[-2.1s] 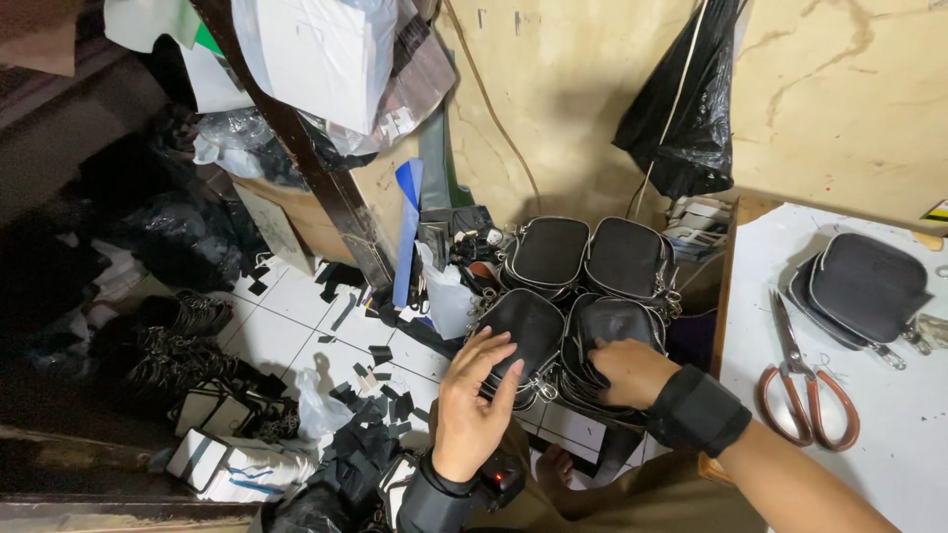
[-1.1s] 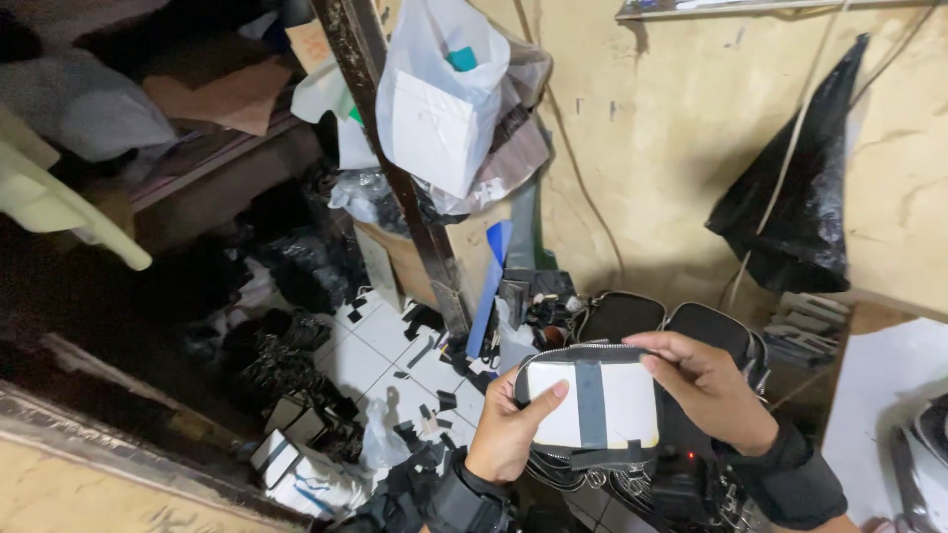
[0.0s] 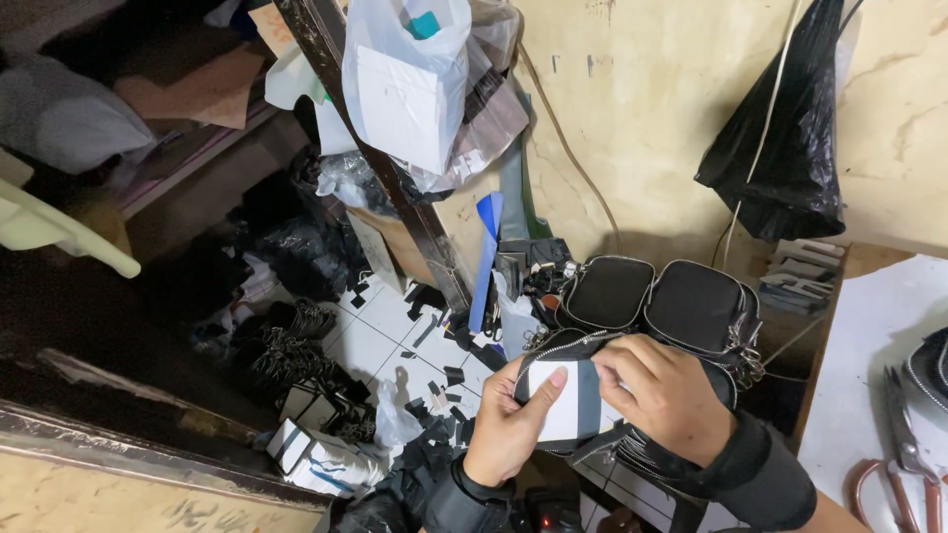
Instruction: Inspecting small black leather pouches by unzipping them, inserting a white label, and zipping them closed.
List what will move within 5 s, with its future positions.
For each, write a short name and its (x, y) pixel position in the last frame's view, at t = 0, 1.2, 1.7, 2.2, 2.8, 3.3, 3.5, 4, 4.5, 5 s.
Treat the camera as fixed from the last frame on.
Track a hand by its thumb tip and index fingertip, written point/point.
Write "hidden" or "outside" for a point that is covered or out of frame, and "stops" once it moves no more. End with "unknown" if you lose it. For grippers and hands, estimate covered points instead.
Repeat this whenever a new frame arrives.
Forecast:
left hand: (565, 372)/(574, 366) (573, 375)/(582, 360) (575, 375)/(584, 360) (566, 373)/(575, 364) (554, 366)/(564, 358) (546, 367)/(554, 365) (555, 369)/(565, 361) (550, 368)/(557, 368) (555, 371)/(562, 358) (555, 370)/(562, 362)
right hand: (605, 366)/(602, 367) (592, 374)/(594, 352) (596, 369)/(592, 356) (603, 363)/(599, 359) (608, 359)/(606, 355) (590, 368)/(597, 343) (584, 375)/(590, 354) (609, 360)/(606, 354) (600, 360)/(597, 352) (599, 367)/(595, 358)

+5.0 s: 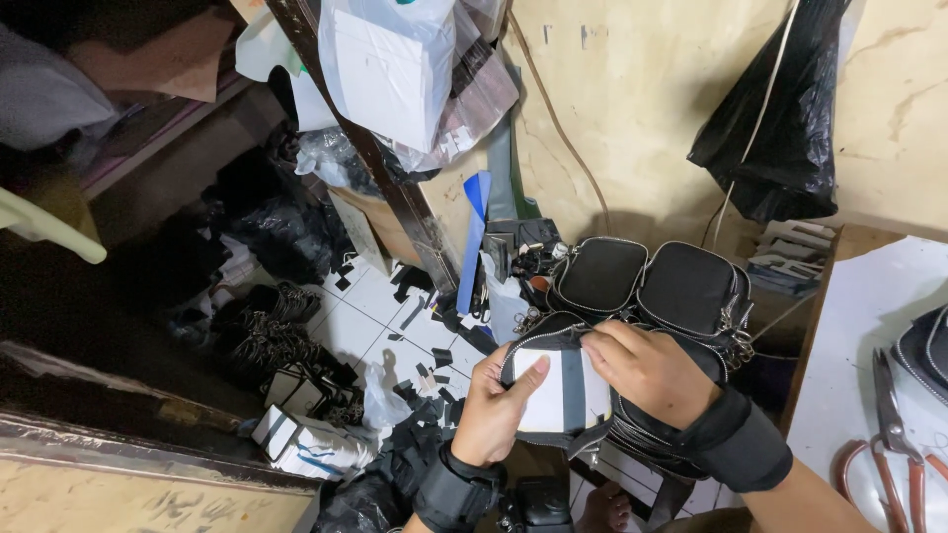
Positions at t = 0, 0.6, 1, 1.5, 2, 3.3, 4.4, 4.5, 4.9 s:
black zippered pouch with white, grey-striped panel: (567, 386) (565, 388) (567, 389) (565, 389) (564, 389) (572, 377) (594, 336) (594, 333) (584, 342)
left hand: (548, 359)/(555, 350) (544, 357)/(551, 355) (547, 358)/(554, 354) (545, 359)/(553, 352) (543, 358)/(546, 361) (560, 364)/(564, 354) (572, 370)/(560, 397) (570, 367)/(533, 411) (558, 362)/(566, 379)
right hand: (592, 353)/(588, 345) (592, 353)/(589, 334) (594, 349)/(590, 341) (591, 358)/(587, 343) (605, 346)/(605, 345) (585, 374)/(575, 345) (584, 357)/(585, 349) (580, 363)/(583, 354) (565, 386)/(561, 373)

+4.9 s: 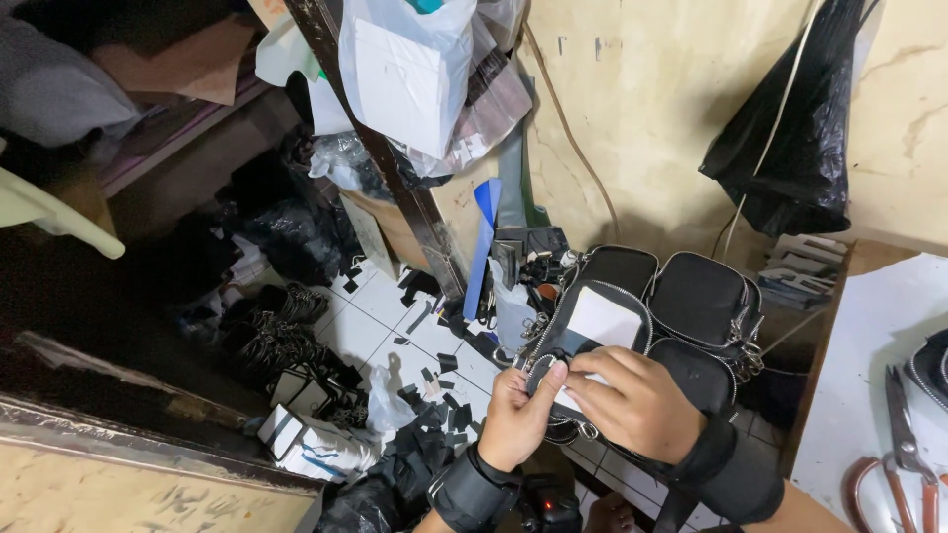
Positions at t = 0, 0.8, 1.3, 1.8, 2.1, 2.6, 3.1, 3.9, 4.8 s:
black zippered pouch with white, grey-striped panel: (590, 346) (592, 372) (587, 375) (589, 380) (591, 383) stops
left hand: (563, 365)/(572, 383) (575, 378)/(576, 389) (574, 383)/(583, 363) (574, 382)/(583, 371) (578, 388)/(585, 364) (576, 387)/(585, 368) stops
right hand: (570, 390)/(566, 377) (608, 346)/(603, 338) (596, 356)/(590, 337) (600, 354)/(600, 342) (602, 361)/(588, 346) (603, 368)/(587, 351) (594, 373)/(585, 353) (597, 370)/(589, 353) (595, 365)/(592, 356)

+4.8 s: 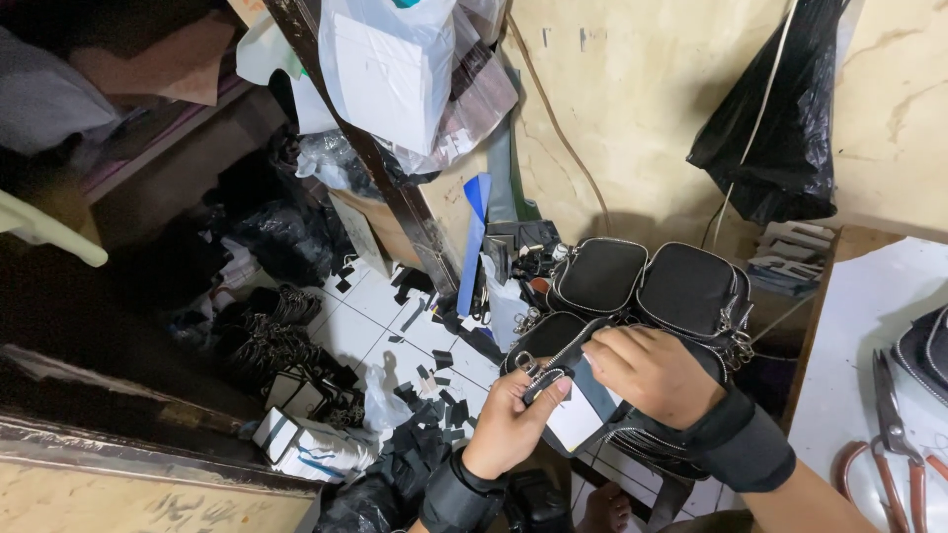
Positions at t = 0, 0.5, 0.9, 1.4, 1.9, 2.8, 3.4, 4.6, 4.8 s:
left hand: (567, 382)/(579, 367) (567, 379)/(579, 371) (568, 380)/(578, 377) (566, 380)/(574, 387) (565, 380)/(577, 377) (581, 396)/(583, 378) (580, 388)/(586, 371) (580, 391)/(586, 348) (577, 385)/(582, 357)
right hand: (592, 361)/(588, 352) (602, 351)/(603, 350) (603, 357)/(604, 347) (611, 350)/(612, 347) (592, 355)/(591, 353) (587, 364)/(582, 342) (586, 374)/(584, 362) (582, 381)/(578, 373) (602, 358)/(598, 362)

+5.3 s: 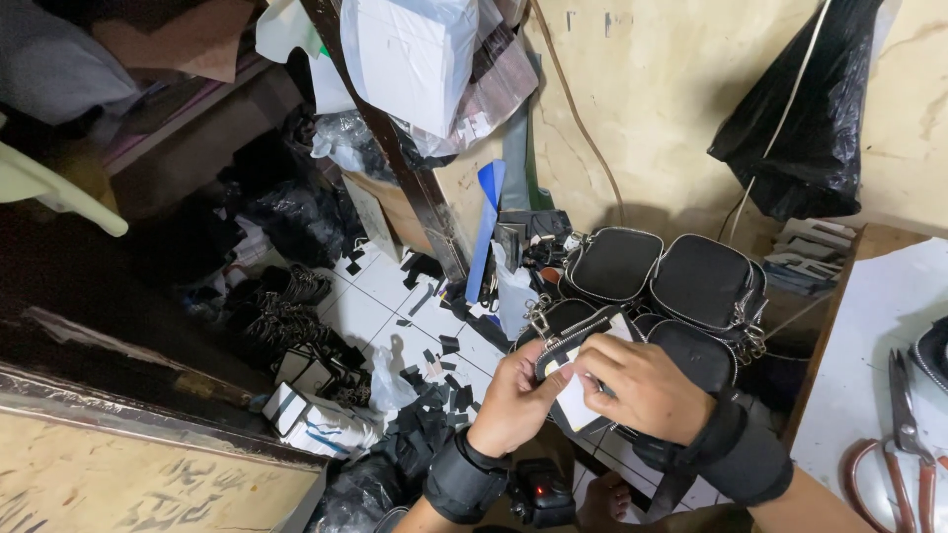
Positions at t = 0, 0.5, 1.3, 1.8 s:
left hand: (574, 367)/(572, 372) (580, 369)/(587, 359) (574, 363)/(578, 359) (570, 364)/(568, 366)
right hand: (587, 381)/(582, 375) (589, 358)/(586, 339) (605, 343)/(603, 347) (596, 351)/(598, 341)

